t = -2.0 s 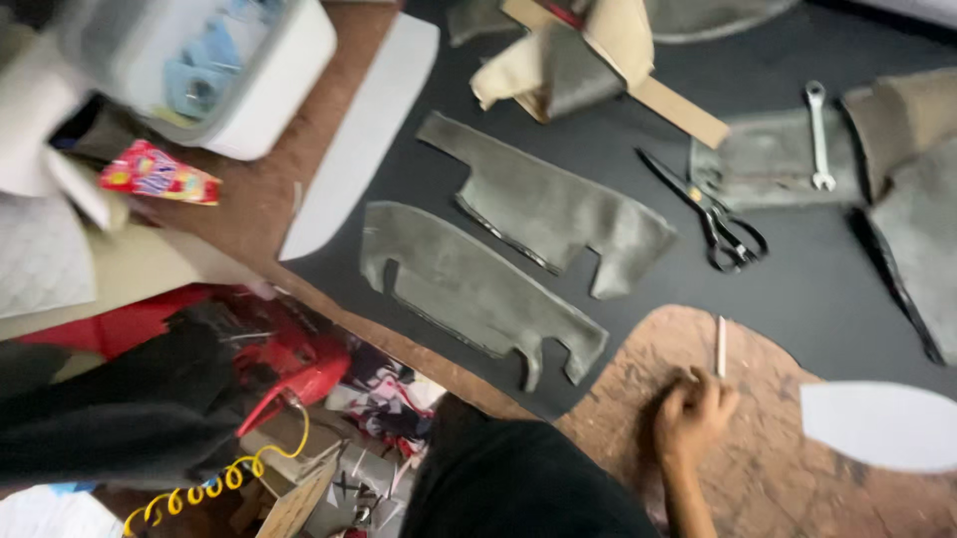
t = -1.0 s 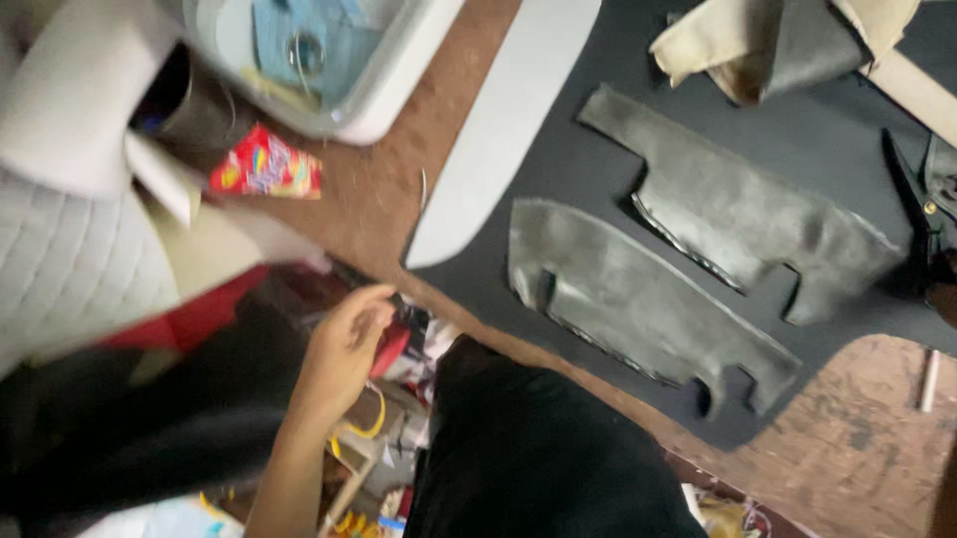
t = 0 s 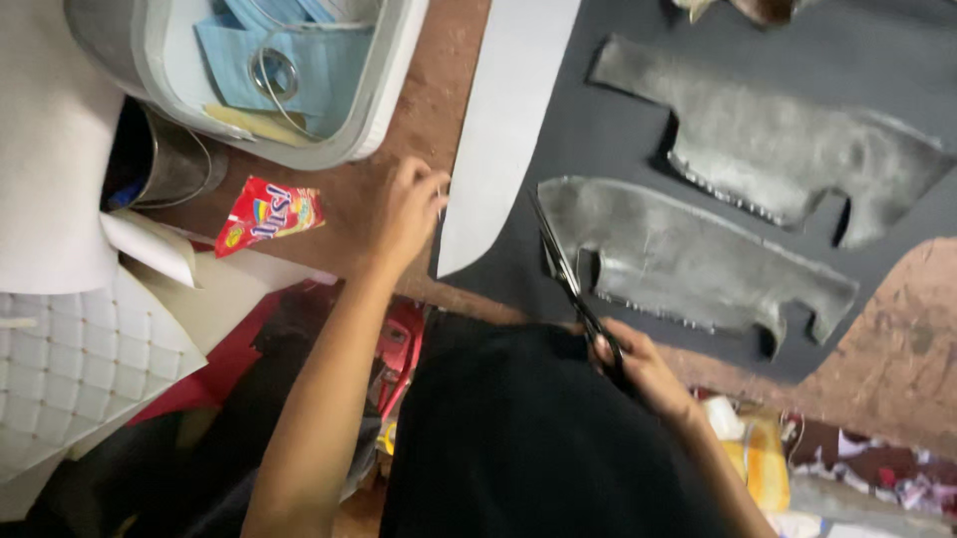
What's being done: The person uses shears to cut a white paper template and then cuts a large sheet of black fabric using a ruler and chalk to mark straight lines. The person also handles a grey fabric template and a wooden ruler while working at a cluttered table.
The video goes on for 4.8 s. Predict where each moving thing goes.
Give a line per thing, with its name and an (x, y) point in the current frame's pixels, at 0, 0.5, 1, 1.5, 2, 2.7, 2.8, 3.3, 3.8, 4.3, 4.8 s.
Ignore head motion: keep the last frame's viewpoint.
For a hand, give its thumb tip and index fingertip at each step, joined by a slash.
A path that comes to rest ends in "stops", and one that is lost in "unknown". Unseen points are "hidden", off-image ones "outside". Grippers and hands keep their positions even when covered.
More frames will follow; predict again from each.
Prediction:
black-handled tailor's shears: (577, 296) (514, 325) (451, 370) (440, 353) (437, 337) (435, 319) (437, 315) (432, 307) (430, 298) (430, 289) (398, 294)
thin white offcut sliver: (443, 194) (409, 235) hidden hidden hidden (417, 237) hidden hidden hidden hidden hidden
left hand: (442, 202)/(443, 184) (384, 227)/(394, 215) (459, 235)/(477, 211) (459, 235)/(474, 212) (468, 213)/(480, 202) (479, 174)/(483, 182) (477, 173)/(481, 180) (475, 175)/(480, 182) (481, 173)/(486, 179) (478, 178)/(486, 182) (472, 193)/(489, 173)
right hand: (598, 343)/(582, 339) (530, 394)/(523, 378) (446, 442)/(454, 415) (426, 416)/(436, 395) (422, 397)/(429, 378) (423, 371)/(428, 352) (423, 370)/(426, 352) (417, 355)/(418, 339) (422, 335)/(423, 319) (418, 323)/(422, 306) (397, 348)/(407, 330)

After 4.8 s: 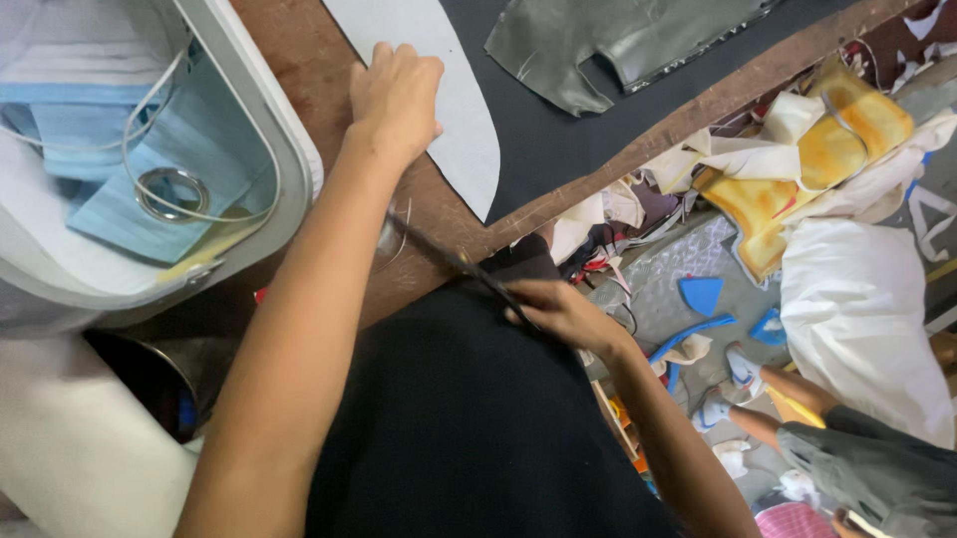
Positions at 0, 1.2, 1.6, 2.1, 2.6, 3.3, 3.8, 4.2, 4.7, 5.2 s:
black-handled tailor's shears: (467, 269) (529, 325) (531, 324) (492, 327) (453, 294) (459, 292) (472, 281) (487, 269) (508, 254) (516, 240)
left hand: (434, 125)/(430, 89) (466, 192)/(470, 107) stops
right hand: (511, 311)/(500, 290) (565, 395)/(560, 366) (553, 386)/(545, 363) (488, 391)/(480, 394) (423, 345)/(415, 346) (432, 345)/(425, 346) (447, 337)/(442, 332) (468, 327)/(464, 319) (502, 315)/(496, 309) (517, 300)/(507, 297)

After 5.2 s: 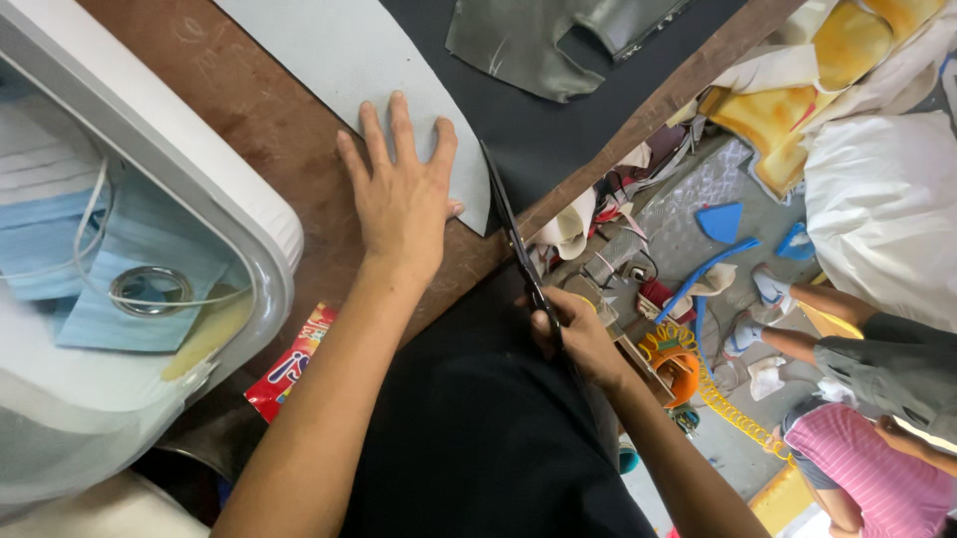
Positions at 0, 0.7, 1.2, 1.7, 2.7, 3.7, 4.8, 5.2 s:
black-handled tailor's shears: (519, 247) (521, 200) (492, 143) (445, 76) outside outside outside outside
left hand: (459, 207)/(441, 121) (458, 209)/(431, 119) (456, 205)/(431, 117) (435, 188)/(431, 115) outside outside stops
right hand: (531, 313)/(520, 305) (541, 268)/(534, 259) (520, 213)/(516, 211) (475, 138)/(477, 147) (428, 70)/(435, 89) outside/(368, 8) outside outside

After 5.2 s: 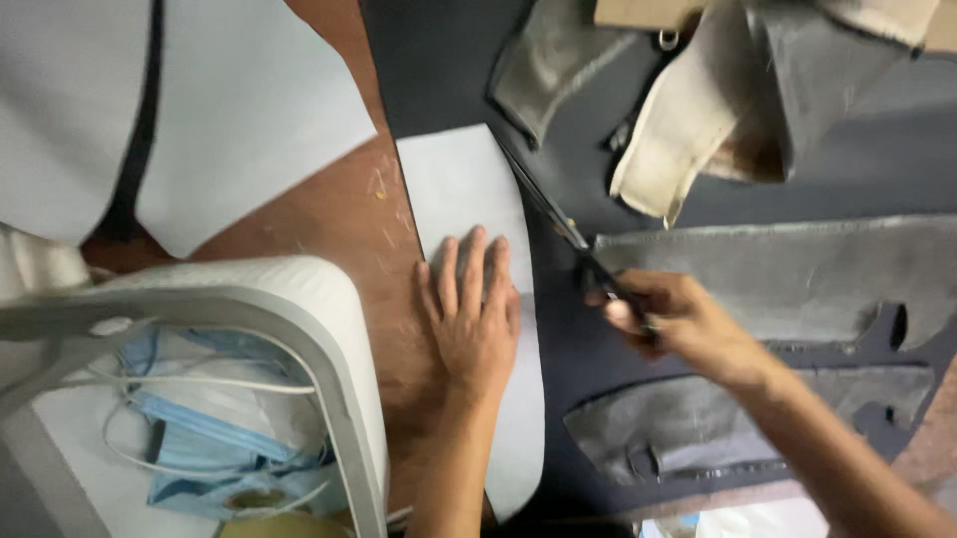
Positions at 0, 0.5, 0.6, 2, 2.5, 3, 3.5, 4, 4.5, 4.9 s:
black-handled tailor's shears: (573, 235) (615, 118) (613, 110) (716, 325) (714, 376) (726, 397) stops
long white template strip with black back: (486, 306) (486, 306) (486, 306) (486, 306) (486, 306) (570, 366) (673, 438) (949, 386) outside outside
left hand: (507, 282)/(503, 242) (508, 279)/(501, 242) (511, 280)/(503, 242) (525, 280)/(501, 248) (529, 390)/(586, 352) unknown
right hand: (609, 305)/(593, 303) (692, 138)/(676, 132) (697, 134)/(682, 122) (735, 408)/(707, 380) (706, 455)/(738, 430) (702, 470)/(741, 438) unknown

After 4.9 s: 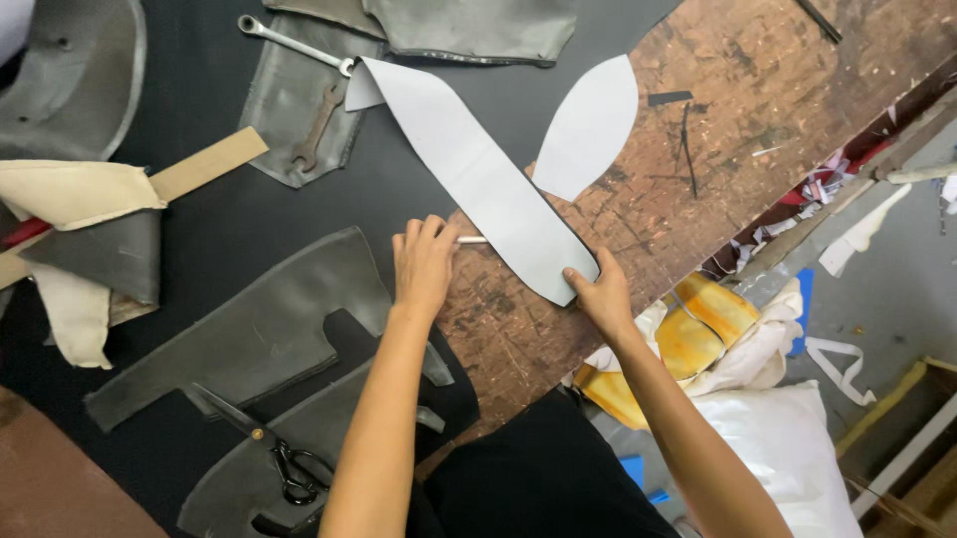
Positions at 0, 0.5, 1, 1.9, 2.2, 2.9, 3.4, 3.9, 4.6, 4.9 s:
white chalk stick: (471, 239) (498, 352) (615, 223) (585, 233) (600, 255) (601, 291) (583, 304) (584, 310) (597, 304) (603, 311)
long white template strip with black back: (471, 172) (475, 179) (475, 179) (498, 227) (499, 228) (520, 253) stops
left hand: (456, 248)/(458, 232) (473, 343)/(470, 339) (590, 282)/(552, 229) (594, 323)/(576, 295) (580, 310)/(572, 297) (517, 287)/(509, 278) (601, 329)/(559, 278) stops
right hand: (566, 272)/(578, 252) (524, 363)/(519, 322) (615, 238)/(602, 216) (595, 239)/(576, 230) (608, 261)/(590, 250) (609, 293)/(593, 283) (597, 305)/(584, 301) (598, 301)/(584, 299) (609, 297)/(600, 293) (612, 305)/(608, 302)

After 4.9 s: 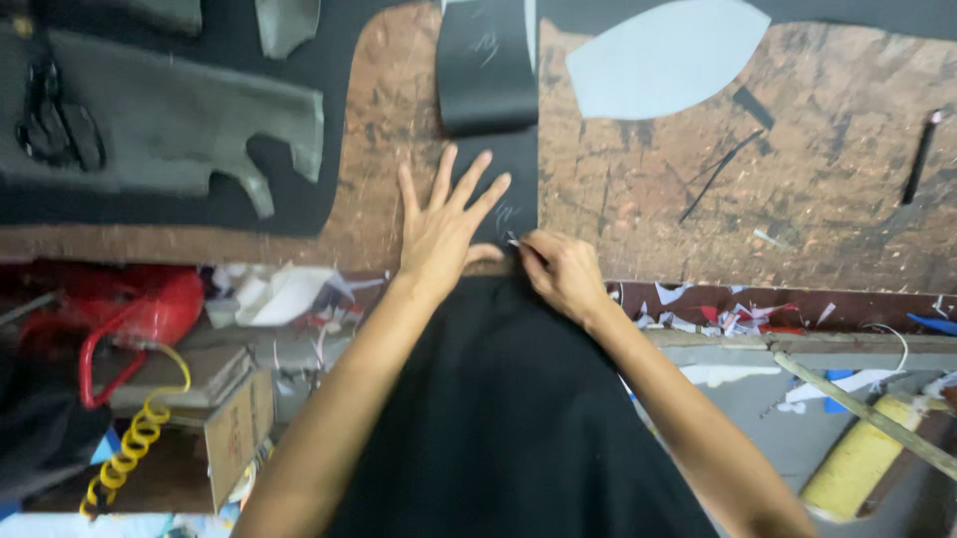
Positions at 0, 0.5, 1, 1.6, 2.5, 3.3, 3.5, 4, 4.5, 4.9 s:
white chalk stick: (514, 242) (613, 190) (625, 191) (632, 134) hidden hidden hidden (337, 86) (317, 129) hidden
long white template strip with black back: (487, 60) (487, 60) outside (527, 35) (99, 187) outside hidden hidden hidden hidden
left hand: (495, 260)/(506, 176) (428, 125)/(422, 97) (498, 100)/(489, 76) (480, 49)/outside (323, 186)/(255, 60) outside unknown
right hand: (527, 246)/(526, 240) (615, 207)/(618, 187) (618, 219)/(613, 202) (616, 163)/(606, 144) (406, 144)/(392, 83) (349, 60)/(378, 68) (390, 106)/(412, 109) (328, 107)/(353, 62) (302, 143)/(309, 113) (363, 159)/(350, 110)

